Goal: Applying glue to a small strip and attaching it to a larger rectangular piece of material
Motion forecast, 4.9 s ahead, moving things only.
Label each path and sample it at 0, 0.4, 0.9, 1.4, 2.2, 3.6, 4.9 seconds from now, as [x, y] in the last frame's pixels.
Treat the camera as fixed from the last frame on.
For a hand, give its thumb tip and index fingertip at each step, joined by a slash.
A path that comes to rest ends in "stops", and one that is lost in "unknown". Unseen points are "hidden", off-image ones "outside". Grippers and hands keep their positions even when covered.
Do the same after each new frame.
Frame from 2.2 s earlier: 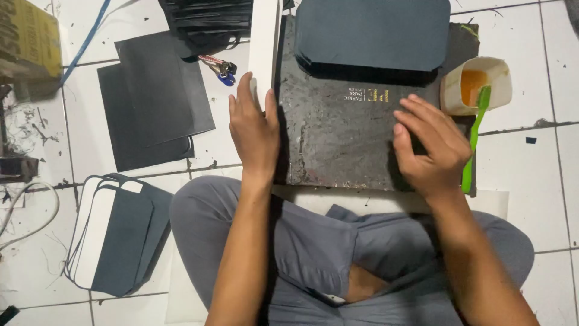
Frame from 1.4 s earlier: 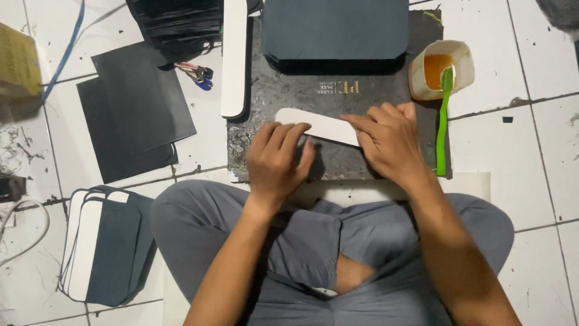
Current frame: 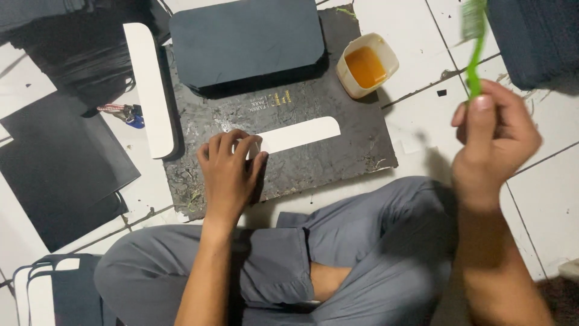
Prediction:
green toothbrush: [474, 68] [399, 61] [548, 69] [393, 79] [412, 108] [472, 109] [370, 138]
right hand: [480, 97]/[473, 84] [398, 88]/[389, 88] [562, 88]/[526, 74] [415, 79]/[410, 70] [436, 114]/[433, 103] [488, 140]/[479, 121] [386, 156]/[386, 139]

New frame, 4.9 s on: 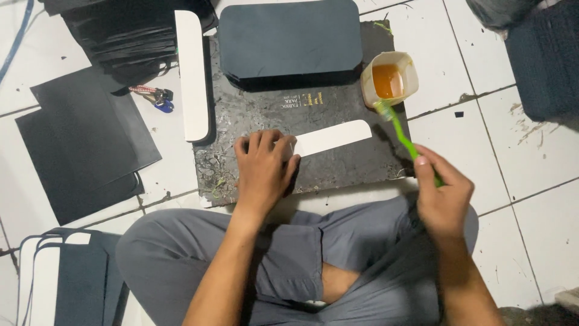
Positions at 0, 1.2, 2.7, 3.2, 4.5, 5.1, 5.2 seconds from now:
green toothbrush: [406, 143] [354, 165] [305, 187] [313, 177] [358, 159] [370, 167] [345, 177]
left hand: [297, 156]/[290, 138] [292, 166]/[288, 142] [247, 152]/[256, 129] [244, 153]/[252, 130] [246, 157]/[257, 134] stops
right hand: [418, 162]/[418, 146] [365, 178]/[364, 166] [324, 197]/[315, 189] [330, 186]/[321, 181] [368, 174]/[365, 162] [378, 185]/[377, 174] [358, 194]/[354, 181]

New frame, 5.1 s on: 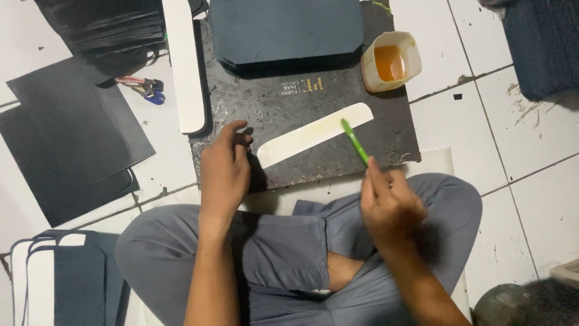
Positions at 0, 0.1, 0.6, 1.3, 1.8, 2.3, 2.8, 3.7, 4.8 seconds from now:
green toothbrush: [363, 155] [339, 166] [355, 159] [386, 137] [309, 177] [409, 103] [403, 100] stops
left hand: [238, 150]/[247, 125] [238, 150]/[247, 125] [238, 148]/[247, 124] [237, 150]/[245, 125] [234, 148]/[245, 124] [237, 149]/[245, 125] [236, 155]/[247, 131] [232, 148]/[230, 130] [234, 150]/[233, 132]
right hand: [372, 172]/[370, 161] [352, 183]/[347, 170] [369, 173]/[364, 164] [399, 147]/[393, 140] [322, 184]/[314, 174] [407, 124]/[415, 110] [384, 130]/[379, 117] [370, 132]/[374, 103] [371, 129]/[383, 102]

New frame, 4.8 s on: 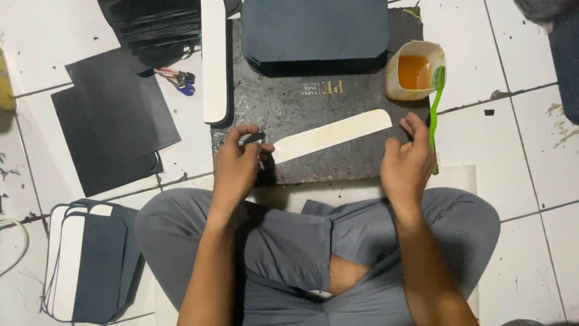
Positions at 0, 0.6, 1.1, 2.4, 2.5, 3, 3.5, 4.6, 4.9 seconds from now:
white strip with rounded corners: [332, 135] [332, 135] [334, 136] [315, 119] [296, 98] [209, 60] [214, 61] [296, 95] [333, 92]
dark blue-grey rectangular panel: [315, 24] [315, 24] [315, 24] [315, 24] [315, 24] [309, 30] [312, 25] [314, 135] [324, 143]
left hand: [256, 149]/[259, 132] [253, 149]/[257, 133] [254, 143]/[259, 131] [240, 137]/[248, 137] [220, 129]/[230, 125] [161, 128]/[176, 112] [162, 127]/[179, 111] [228, 134]/[237, 128] [271, 143]/[280, 134]
right hand: [397, 143]/[411, 117] [404, 127]/[413, 110] [410, 122]/[408, 113] [415, 120]/[406, 114] [392, 110]/[388, 106] [327, 68]/[317, 59] [332, 46]/[329, 43] [331, 169]/[328, 161] [311, 167]/[316, 151]

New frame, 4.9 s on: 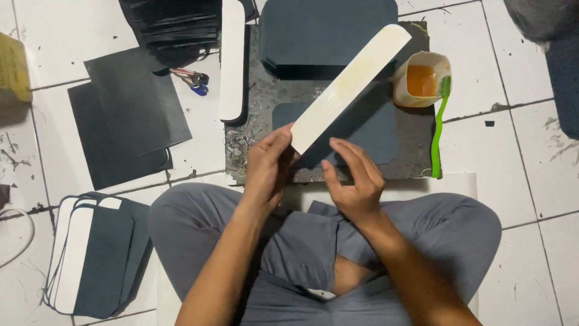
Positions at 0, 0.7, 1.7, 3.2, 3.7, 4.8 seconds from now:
white strip with rounded corners: [349, 87] [330, 74] [339, 115] [338, 125] [337, 135] [337, 127]
left hand: [287, 136]/[295, 129] [313, 150]/[310, 135] [267, 138]/[261, 117] [266, 131]/[268, 127] [273, 146]/[273, 149] [271, 138]/[272, 140]
right hand: [325, 159]/[331, 144] [337, 153]/[336, 152] [399, 134]/[402, 134] [404, 136]/[398, 133] [400, 143]/[401, 143] [402, 136]/[399, 137]

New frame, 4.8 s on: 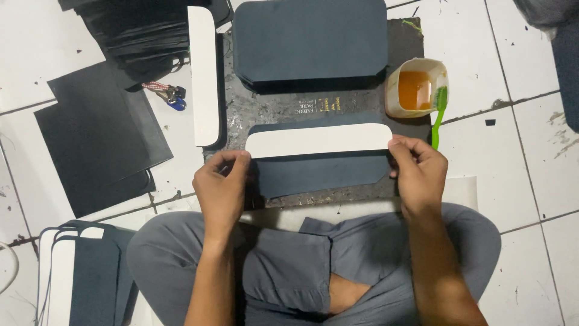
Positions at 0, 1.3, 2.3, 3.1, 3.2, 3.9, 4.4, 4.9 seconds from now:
right hand: [392, 145]/[389, 144] [388, 158]/[387, 158] [383, 143]/[383, 145] [384, 143]/[385, 148] stops

